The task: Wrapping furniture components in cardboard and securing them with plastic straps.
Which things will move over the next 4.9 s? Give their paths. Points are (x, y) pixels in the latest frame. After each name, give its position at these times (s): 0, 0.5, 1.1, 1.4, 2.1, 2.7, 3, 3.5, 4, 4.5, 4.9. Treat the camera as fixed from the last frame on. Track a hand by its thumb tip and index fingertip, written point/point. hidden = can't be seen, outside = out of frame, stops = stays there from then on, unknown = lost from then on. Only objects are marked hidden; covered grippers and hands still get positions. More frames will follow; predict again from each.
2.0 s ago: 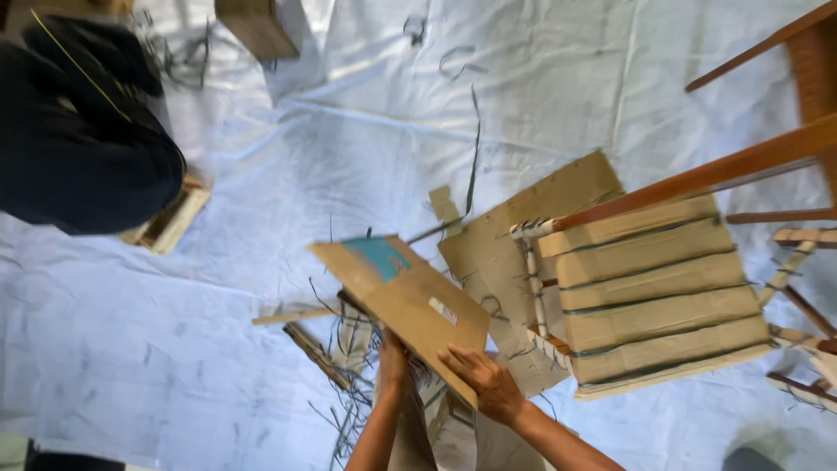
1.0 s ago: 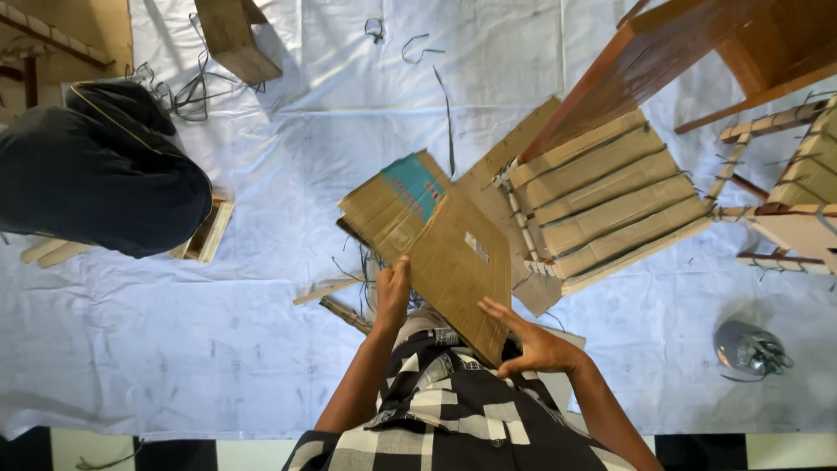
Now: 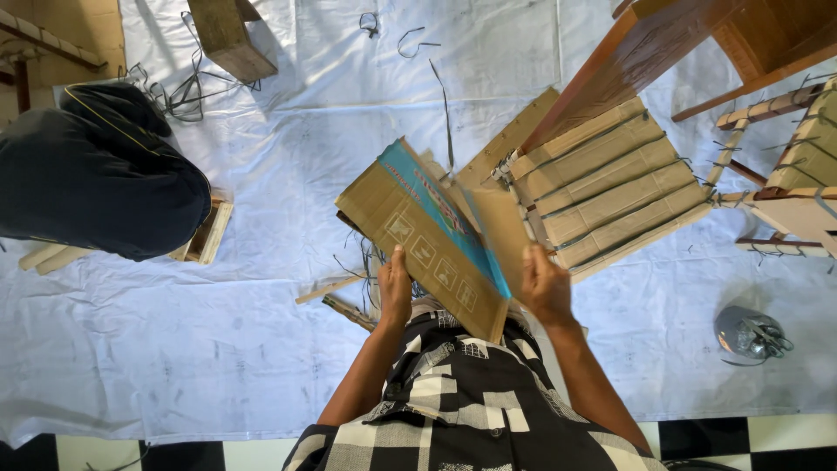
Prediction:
cardboard sheet with blue print: (445, 242) (532, 248) (519, 216) (473, 196) (473, 221) (447, 176) (448, 196) (475, 209) (508, 202) (516, 233) (525, 234)
plain folded cardboard sheet: (348, 220) (351, 228) hidden hidden (343, 253) (401, 184) (359, 153) (393, 170) (478, 188) (490, 191) (454, 147)
left hand: (397, 250)/(417, 270) (408, 246)/(418, 272) (444, 195)/(447, 230) (411, 209)/(420, 224) (350, 266)/(333, 248) (406, 206)/(408, 199) (367, 171)/(403, 187) (408, 197)/(411, 213) (480, 252)/(470, 265) (475, 259)/(463, 275) (445, 212)/(440, 235)
right hand: (522, 253)/(520, 256) (649, 247)/(638, 258) (616, 221)/(631, 185) (555, 229)/(567, 224) (535, 212)/(546, 209) (467, 224)/(473, 214) (492, 260)/(477, 245) (507, 290)/(494, 274) (491, 253)/(507, 214) (508, 264)/(518, 246) (547, 271)/(546, 269)

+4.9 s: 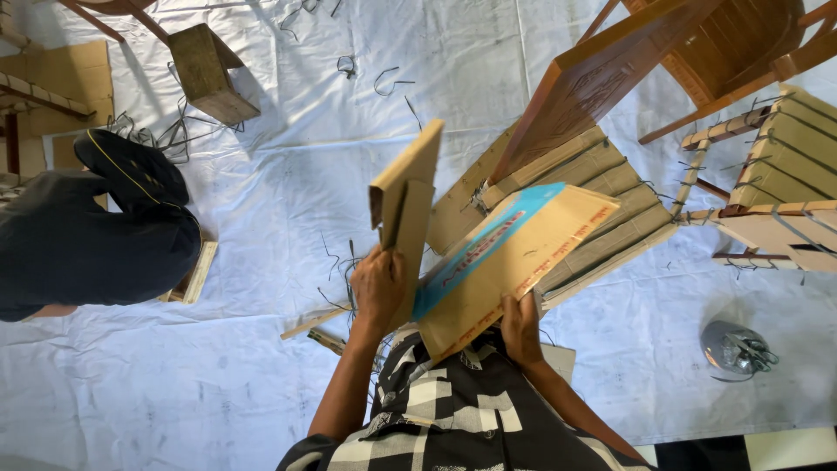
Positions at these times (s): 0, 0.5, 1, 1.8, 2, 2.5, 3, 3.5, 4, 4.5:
cardboard sheet with blue print: (477, 268) (531, 232) (576, 179) (575, 39) (594, 22) (590, 31) (599, 28) outside outside outside
plain folded cardboard sheet: (403, 190) (435, 137) (493, 76) outside (620, 3) (608, 7) outside outside outside outside
left hand: (396, 252)/(395, 273) (430, 198)/(425, 220) (482, 135)/(475, 158) (560, 25)/(540, 46) (593, 21)/(565, 53) (585, 26)/(579, 38) (581, 19)/(604, 8) outside outside/(622, 21) outside
right hand: (504, 302)/(504, 300) (553, 261)/(552, 250) (599, 207)/(602, 195) (615, 34)/(624, 49) (617, 27)/(631, 31) (608, 48)/(620, 57) (616, 51)/(628, 59) (665, 21)/(665, 31) (710, 44)/(680, 36) outside

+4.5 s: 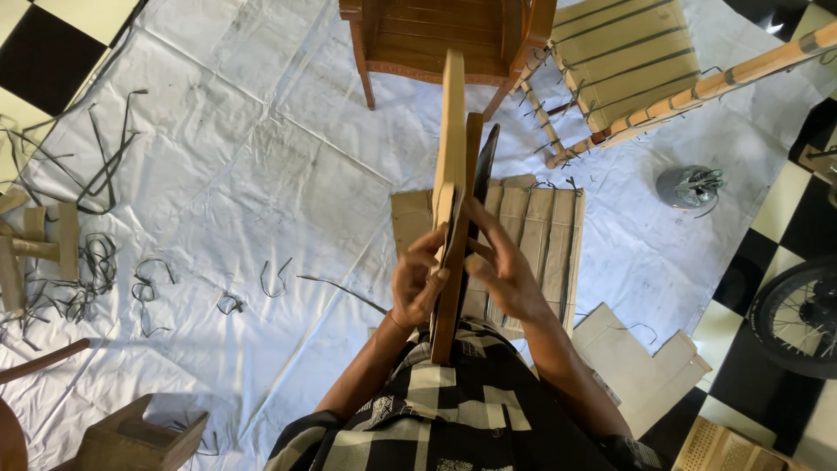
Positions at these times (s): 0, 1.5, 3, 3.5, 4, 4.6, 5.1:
cardboard sheet with blue print: (485, 164) (452, 182) hidden hidden hidden hidden hidden
plain folded cardboard sheet: (451, 177) (328, 128) (458, 189) (458, 219) (457, 232) stops
left hand: (447, 270)/(440, 265) (397, 224)/(394, 200) (444, 287)/(442, 252) (428, 325)/(439, 282) (443, 350)/(441, 297) (439, 345)/(430, 291) (450, 345)/(424, 286)
right hand: (463, 258)/(465, 198) (433, 229)/(409, 216) (467, 308)/(473, 284) (460, 332)/(461, 312) (451, 346)/(457, 331) (454, 345)/(458, 332) (466, 342)/(468, 326)

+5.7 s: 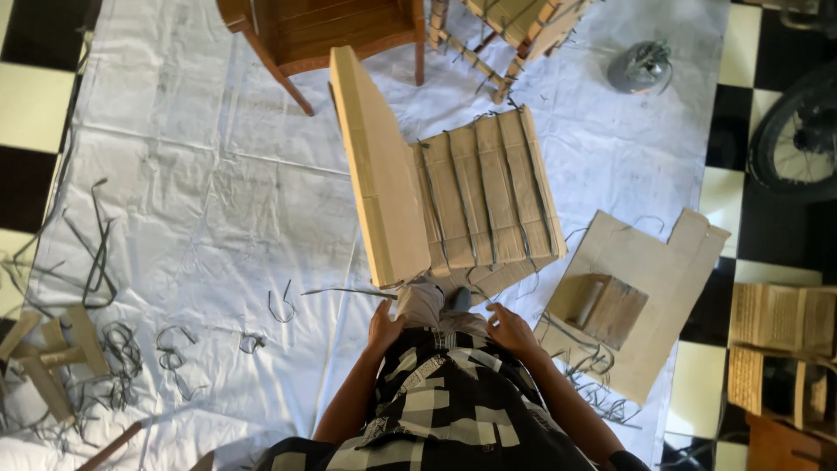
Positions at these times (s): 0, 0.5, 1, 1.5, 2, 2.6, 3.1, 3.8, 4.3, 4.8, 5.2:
left hand: (407, 316)/(391, 298) (396, 318)/(396, 311) (372, 308)/(372, 301) (377, 314)/(378, 309) (399, 330)/(401, 324) (407, 391)/(406, 382) (370, 373)/(371, 365) (350, 396)/(350, 388) (359, 414)/(359, 407) (365, 412)/(365, 406) (387, 393)/(386, 384)
right hand: (489, 325)/(487, 308) (511, 389)/(512, 382) (457, 401)/(461, 396) (422, 442)/(423, 434) (433, 450)/(437, 446) outside (414, 452)/(416, 444) outside/(393, 463) outside (392, 468)/(392, 461) (422, 404)/(422, 406)

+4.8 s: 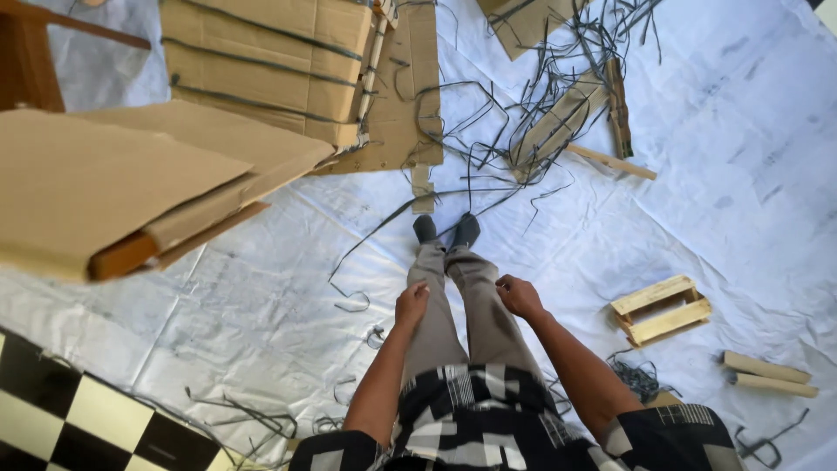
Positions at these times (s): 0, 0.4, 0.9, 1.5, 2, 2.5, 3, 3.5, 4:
long gray plastic strap: (412, 201) (412, 201) (412, 201) (457, 133) (439, 198) (416, 271) (393, 287) (390, 278) (363, 274)
left hand: (428, 289)/(427, 284) (440, 252)/(436, 248) (475, 242)/(476, 233) (482, 237)/(481, 227) (449, 213)/(439, 210) (383, 239)/(395, 246) (252, 311)/(268, 311) (245, 330)/(265, 323) (200, 351)/(218, 348)
right hand: (499, 289)/(497, 284) (482, 218)/(486, 219) (463, 193)/(474, 185) (469, 151)/(478, 144) (445, 214)/(450, 211) (432, 266)/(432, 261) (486, 250)/(492, 245) (473, 235)/(461, 237) (461, 240)/(446, 232)

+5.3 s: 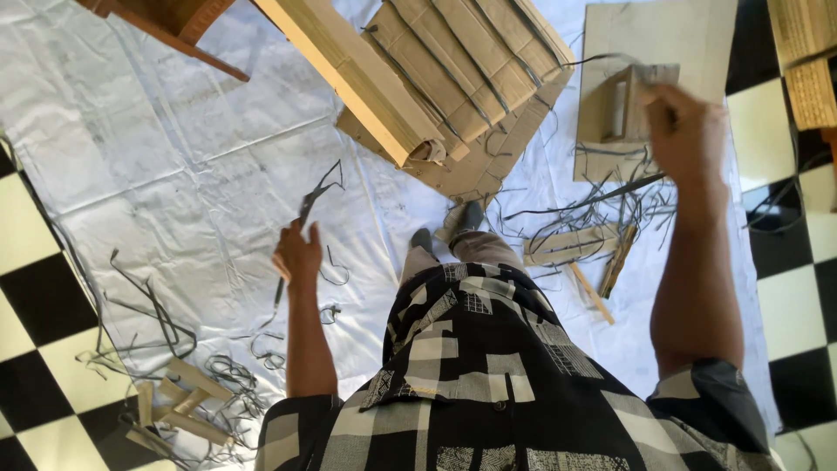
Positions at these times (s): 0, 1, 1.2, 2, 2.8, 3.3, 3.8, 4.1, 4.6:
long gray plastic strap: (311, 203) (418, 149) (344, 52) (223, 22) (238, 75) outside (384, 76) (414, 110) (422, 109)
left hand: (312, 222)/(298, 227) (373, 215)/(378, 209) (311, 167)/(318, 167) (248, 42)/outside (187, 58)/(231, 52) (273, 57)/(291, 51) (335, 75)/(334, 60) (381, 78)/(351, 63) (344, 78)/(348, 64)
right hand: (659, 99)/(649, 84) (469, 103)/(471, 105) outside (232, 16)/(224, 9) (250, 76)/(236, 51) outside outside (485, 66)/(485, 61) (463, 40)/(471, 60)

